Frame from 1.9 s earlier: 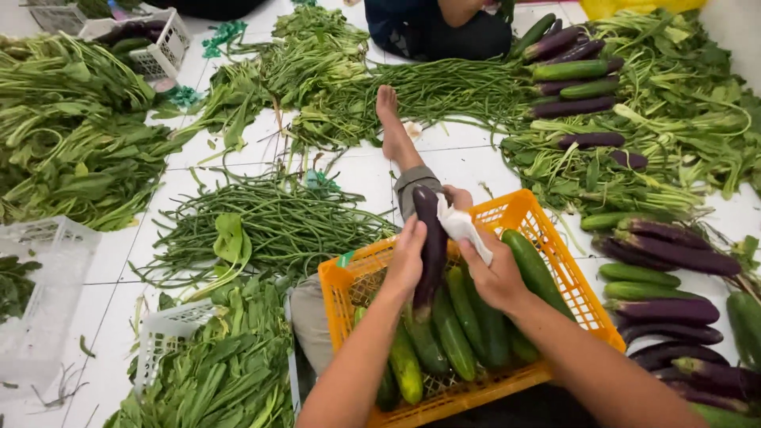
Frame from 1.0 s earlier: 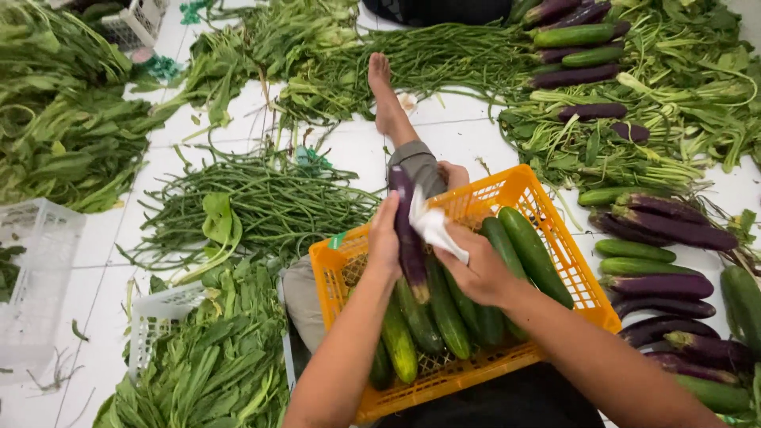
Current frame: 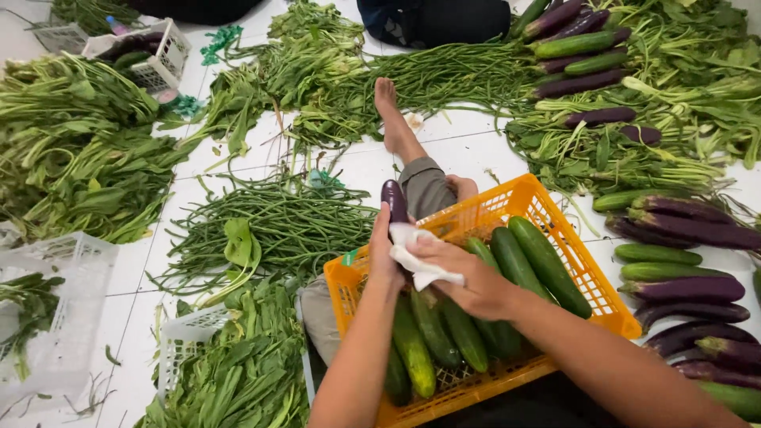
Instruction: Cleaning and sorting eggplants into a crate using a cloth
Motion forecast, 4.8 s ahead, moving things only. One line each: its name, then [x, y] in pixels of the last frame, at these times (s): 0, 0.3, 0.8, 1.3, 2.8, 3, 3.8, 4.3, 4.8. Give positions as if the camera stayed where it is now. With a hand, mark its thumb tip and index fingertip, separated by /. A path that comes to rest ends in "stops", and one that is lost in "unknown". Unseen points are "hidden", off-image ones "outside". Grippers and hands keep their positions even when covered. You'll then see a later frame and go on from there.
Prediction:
slender dark purple eggplant: [397, 226] [425, 250] [401, 238] [433, 254] [398, 282] [374, 250] [366, 248] [407, 267] [379, 247]
white wiping cloth: [416, 256] [508, 187] [412, 251] [494, 192] [430, 218] [404, 252] [401, 260] [483, 192] [400, 278]
left hand: [388, 204]/[401, 217] [413, 207]/[424, 218] [390, 211]/[406, 215] [407, 209]/[421, 225] [421, 213]/[427, 217] [389, 204]/[399, 212] [384, 209]/[401, 216] [421, 211]/[435, 224] [369, 207]/[403, 214]
right hand: [429, 278]/[415, 255] [498, 205]/[489, 204] [423, 279]/[400, 253] [488, 192]/[490, 199] [429, 232]/[430, 196] [417, 277]/[398, 253] [420, 279]/[396, 268] [472, 217]/[479, 192] [426, 291]/[405, 284]

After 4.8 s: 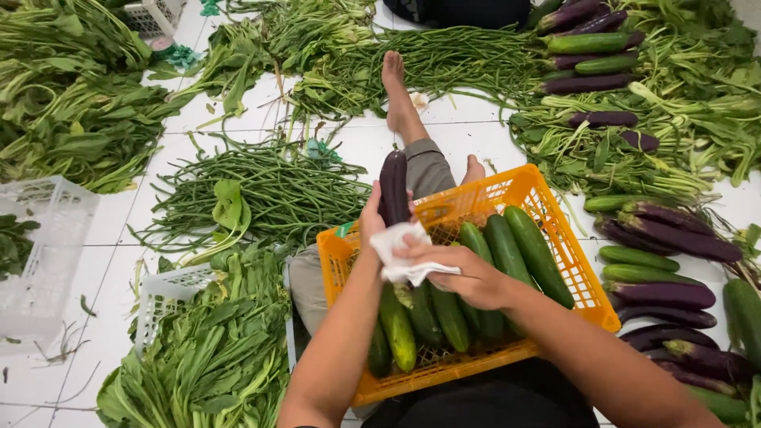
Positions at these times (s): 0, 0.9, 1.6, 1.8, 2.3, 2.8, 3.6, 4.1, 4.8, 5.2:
slender dark purple eggplant: [396, 216] [388, 213] [469, 273] [483, 270] [501, 270] [470, 287] stops
thick glossy purple eggplant: [664, 295] [664, 295] [664, 295] [664, 295] [664, 295] [680, 297] [421, 217] [423, 225] [442, 229] [389, 206]
white wiping cloth: [404, 253] [430, 252] [617, 195] [664, 249] [618, 311] [680, 288] [451, 259] [454, 172] [492, 167] [404, 241]
left hand: [376, 180]/[410, 192] [360, 179]/[403, 185] [458, 242]/[449, 218] [463, 233]/[452, 220] [464, 232]/[452, 220] [459, 229]/[450, 211] [419, 191]/[437, 204] [418, 190]/[440, 216] [438, 202]/[438, 194] [372, 191]/[396, 198]
right hand: [429, 269]/[408, 260] [449, 261]/[425, 234] [658, 181]/[653, 164] [692, 223]/[674, 215] [612, 302]/[626, 280] [686, 278]/[702, 271] [450, 265]/[422, 238] [442, 191]/[454, 176] [484, 189]/[479, 189] [419, 254]/[400, 251]

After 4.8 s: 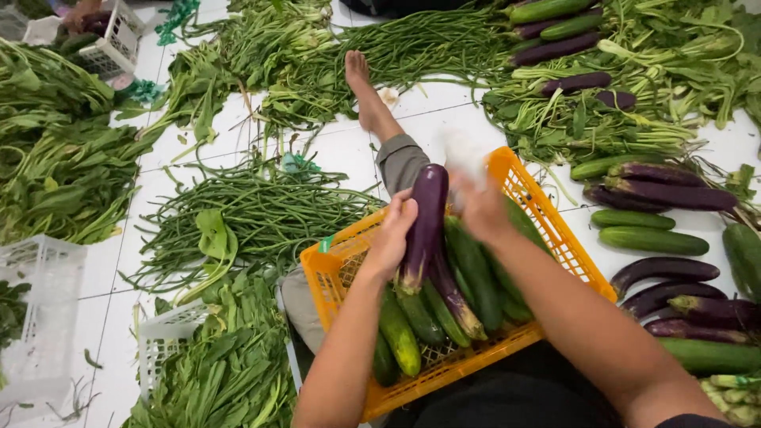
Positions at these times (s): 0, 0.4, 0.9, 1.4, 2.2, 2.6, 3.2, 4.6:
thick glossy purple eggplant: [423, 226] [371, 209] [422, 222] [373, 206] [369, 210] [413, 233] [373, 213] [398, 200]
white wiping cloth: [464, 155] [384, 246] [454, 162] [408, 251] [390, 272] [429, 171] [418, 203] [422, 223]
left hand: [415, 199]/[416, 190] [351, 198]/[376, 200] [403, 201]/[404, 189] [356, 191]/[374, 189] [352, 191]/[377, 192] [405, 194]/[419, 192] [342, 189]/[373, 180] [390, 195]/[386, 182]
right hand: [459, 178]/[456, 179] [402, 257]/[381, 258] [448, 186]/[447, 175] [426, 236]/[404, 236] [406, 266]/[391, 275] [435, 196]/[440, 169] [432, 194]/[437, 156] [431, 198]/[431, 181]

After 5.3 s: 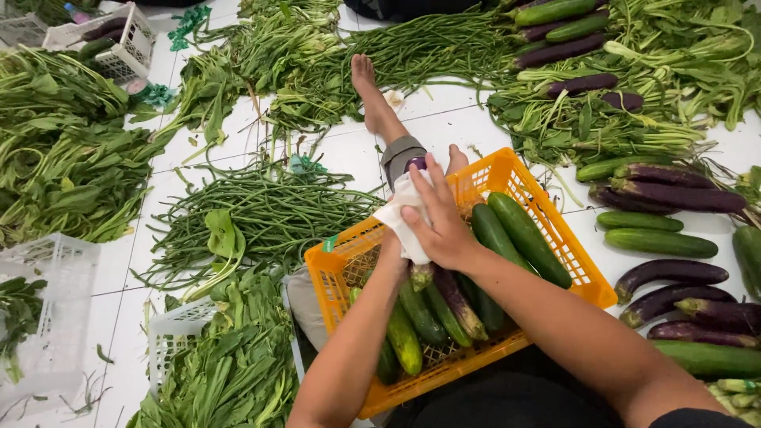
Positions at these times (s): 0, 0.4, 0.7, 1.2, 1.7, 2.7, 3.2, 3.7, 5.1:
thick glossy purple eggplant: [417, 224] [436, 237] [432, 234] [429, 233] [419, 230] [436, 231] [433, 225] [438, 239] [449, 226]
white wiping cloth: [407, 216] [439, 186] [445, 186] [440, 187] [429, 194] [464, 179] [456, 195] [456, 193] [467, 188]
left hand: [408, 209]/[408, 193] [424, 208]/[430, 196] [422, 208]/[437, 199] [424, 210]/[424, 204] [416, 205]/[416, 198] [425, 206]/[432, 196] [452, 213]/[440, 194] [448, 211]/[446, 203] [450, 207]/[437, 205]
right hand: [406, 209]/[410, 166] [449, 165]/[439, 146] [455, 167]/[447, 146] [446, 170]/[446, 155] [427, 192]/[443, 152] [466, 154]/[450, 165] [451, 164]/[440, 159] [451, 163]/[420, 176] [463, 155]/[450, 169]

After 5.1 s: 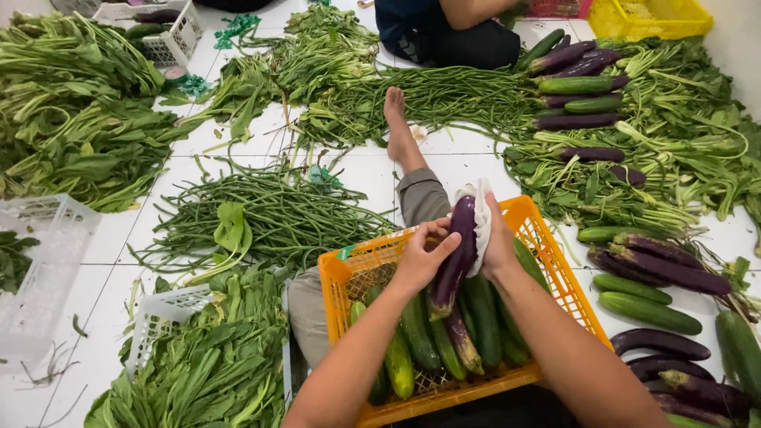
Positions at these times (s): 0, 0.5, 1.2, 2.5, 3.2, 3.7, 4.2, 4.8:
thick glossy purple eggplant: [455, 254] [451, 245] [393, 227] [416, 241] [423, 244] [379, 228] [403, 236] [445, 251]
white wiping cloth: [478, 222] [476, 232] [425, 256] [424, 238] [476, 205] [409, 240] [478, 206] [472, 223]
left hand: [462, 236]/[448, 232] [451, 234]/[442, 218] [378, 208]/[385, 206] [407, 212]/[414, 218] [414, 212]/[426, 224] [357, 207]/[383, 213] [388, 203]/[405, 215] [453, 243]/[446, 229]
right hand: [481, 190]/[465, 202] [479, 199]/[467, 200] [422, 247]/[415, 243] [422, 246]/[425, 236] [497, 197]/[500, 198] [407, 263]/[411, 258] [504, 192]/[504, 190] [470, 204]/[467, 194]

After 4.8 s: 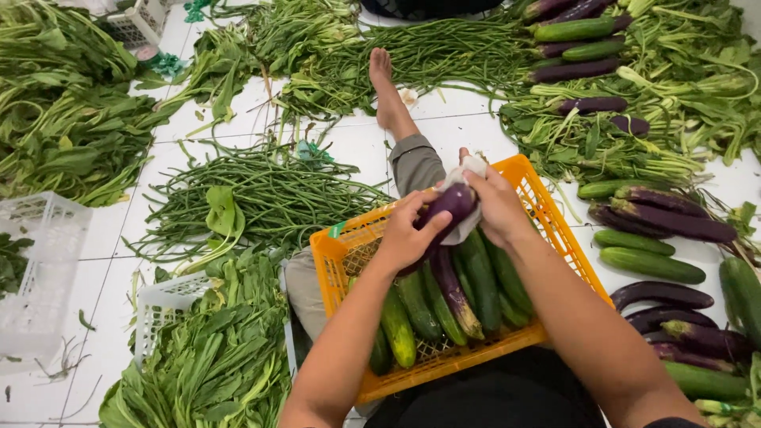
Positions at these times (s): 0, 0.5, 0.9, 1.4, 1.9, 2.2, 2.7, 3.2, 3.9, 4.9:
thick glossy purple eggplant: [440, 221] [362, 200] [406, 216] [362, 202] [417, 223] [391, 221] [406, 221] [359, 206] [418, 230] [385, 217]
white wiping cloth: [466, 190] [402, 227] [477, 171] [395, 238] [486, 167] [408, 211] [467, 181] [394, 245] [429, 183] [401, 217]
left hand: [447, 213]/[440, 199] [328, 179]/[356, 176] [399, 183]/[397, 182] [342, 177]/[366, 179] [408, 181]/[415, 189] [370, 181]/[392, 183] [387, 183]/[409, 183] [331, 181]/[357, 177] [400, 189]/[412, 190] [362, 184]/[387, 178]
right hand: [463, 170]/[460, 160] [405, 236]/[409, 231] [489, 160]/[488, 158] [401, 238]/[393, 234] [492, 155]/[495, 153] [409, 226]/[406, 216] [476, 163]/[477, 151] [390, 262]/[387, 269] [432, 196]/[433, 181] [402, 233]/[393, 222]

